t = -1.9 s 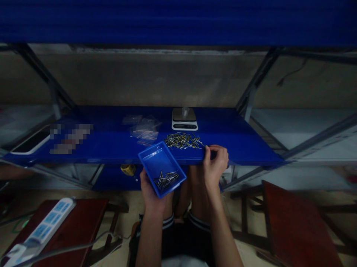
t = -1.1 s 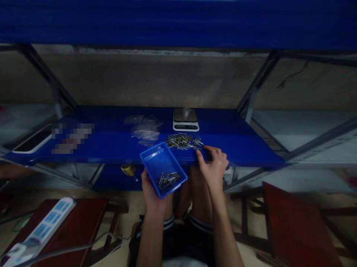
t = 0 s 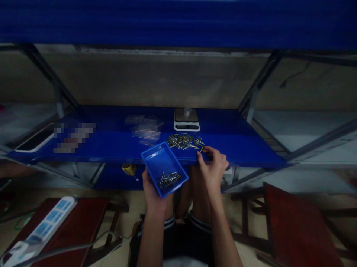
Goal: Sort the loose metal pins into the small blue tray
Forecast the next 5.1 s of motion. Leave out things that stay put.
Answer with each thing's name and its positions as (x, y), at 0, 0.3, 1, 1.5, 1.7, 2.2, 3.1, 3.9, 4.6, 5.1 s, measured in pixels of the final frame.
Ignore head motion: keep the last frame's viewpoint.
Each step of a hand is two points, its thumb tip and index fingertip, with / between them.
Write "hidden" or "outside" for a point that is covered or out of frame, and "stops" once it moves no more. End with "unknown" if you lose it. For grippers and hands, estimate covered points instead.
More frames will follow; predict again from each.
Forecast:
metal pin: hidden hidden hidden (194, 148) (195, 149) (195, 150) (175, 159) hidden hidden hidden
right hand: (200, 151)/(204, 149) (205, 152)/(204, 149) (177, 161)/(180, 147) (197, 149)/(199, 148) (197, 149)/(199, 151) (199, 150)/(200, 152) (179, 159)/(180, 160) (194, 149)/(196, 147) (207, 149)/(204, 147) (184, 156)/(182, 151)

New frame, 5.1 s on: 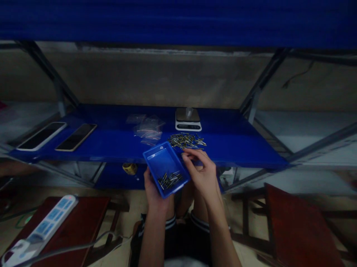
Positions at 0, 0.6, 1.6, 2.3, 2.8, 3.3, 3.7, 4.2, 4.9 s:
right hand: (186, 156)/(184, 151) (201, 149)/(200, 151) (200, 150)/(200, 150) (193, 144)/(193, 145) (195, 143)/(195, 146) (189, 140)/(199, 135) (173, 143)/(192, 128) (168, 145)/(179, 128) (168, 139)/(181, 127)

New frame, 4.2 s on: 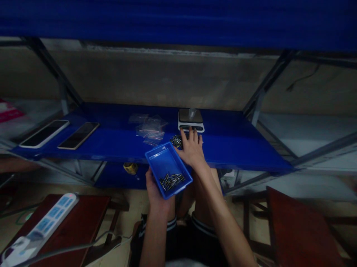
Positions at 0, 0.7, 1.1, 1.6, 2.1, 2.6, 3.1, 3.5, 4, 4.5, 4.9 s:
metal pin: hidden hidden hidden hidden hidden hidden hidden hidden hidden (191, 134) (175, 162)
right hand: (170, 145)/(182, 128) (171, 140)/(183, 128) (173, 139)/(179, 137) (178, 137)/(179, 139) (180, 136)/(180, 138) (180, 135)/(180, 138) (183, 133)/(183, 137) (186, 132)/(186, 136) (188, 130)/(187, 134) (194, 133)/(192, 136) (179, 161)/(176, 162)

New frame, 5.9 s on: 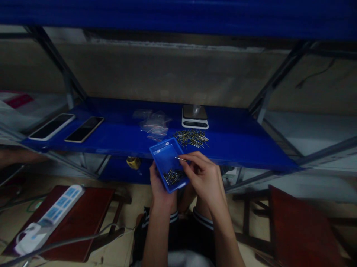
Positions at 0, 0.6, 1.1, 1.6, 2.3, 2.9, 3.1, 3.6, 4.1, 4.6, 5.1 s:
small blue plastic tray: (170, 165) (172, 164) (172, 164) (172, 164) (162, 163) (162, 163) (162, 163) (162, 163) (164, 164) (161, 163) (160, 163)
metal pin: (178, 158) (195, 154) (177, 164) hidden hidden hidden hidden hidden hidden hidden hidden
metal pin: hidden hidden hidden hidden hidden (186, 147) (186, 148) (187, 150) (174, 154) hidden hidden
left hand: (157, 161)/(167, 153) (157, 160)/(166, 157) (158, 160)/(164, 156) (157, 160)/(165, 153) (151, 160)/(157, 152) (150, 160)/(158, 152) (149, 160)/(157, 153) (149, 160)/(156, 155) (153, 160)/(160, 152) (148, 160)/(157, 152) (148, 160)/(157, 152)
right hand: (183, 161)/(178, 159) (194, 158)/(192, 158) (203, 151)/(207, 145) (192, 155)/(197, 140) (184, 159)/(180, 149) (186, 159)/(183, 152) (187, 159)/(184, 153) (190, 159)/(188, 154) (181, 160)/(176, 156) (183, 158)/(181, 143) (181, 161)/(179, 153)

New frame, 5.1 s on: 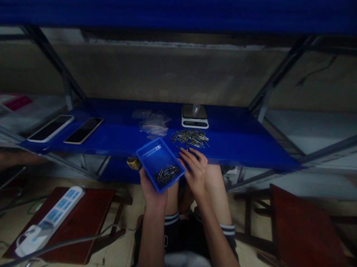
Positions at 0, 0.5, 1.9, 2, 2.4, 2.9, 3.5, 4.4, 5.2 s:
metal pin: hidden hidden (184, 146) (184, 147) (183, 148) (182, 149) (175, 157) hidden hidden
right hand: (181, 161)/(179, 153) (186, 160)/(182, 156) (187, 148)/(189, 149) (188, 148)/(190, 150) (189, 150)/(190, 151) (185, 149)/(185, 151) (181, 156)/(181, 159) (170, 164)/(171, 159) (187, 144)/(189, 146)

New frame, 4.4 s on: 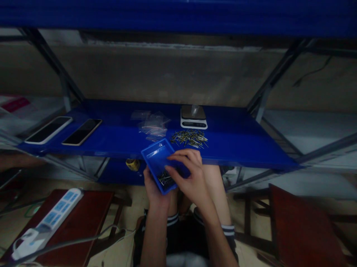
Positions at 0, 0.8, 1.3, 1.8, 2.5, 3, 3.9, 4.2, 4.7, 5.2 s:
metal pin: hidden hidden (186, 147) (188, 147) (183, 149) (177, 154) hidden hidden hidden hidden
right hand: (169, 165)/(170, 160) (186, 145)/(188, 147) (189, 147)/(190, 150) (192, 149)/(193, 152) (188, 149)/(189, 152) (184, 152)/(186, 158) (197, 148)/(198, 146) (196, 146)/(197, 149) (197, 146)/(198, 151) (198, 151)/(197, 155)

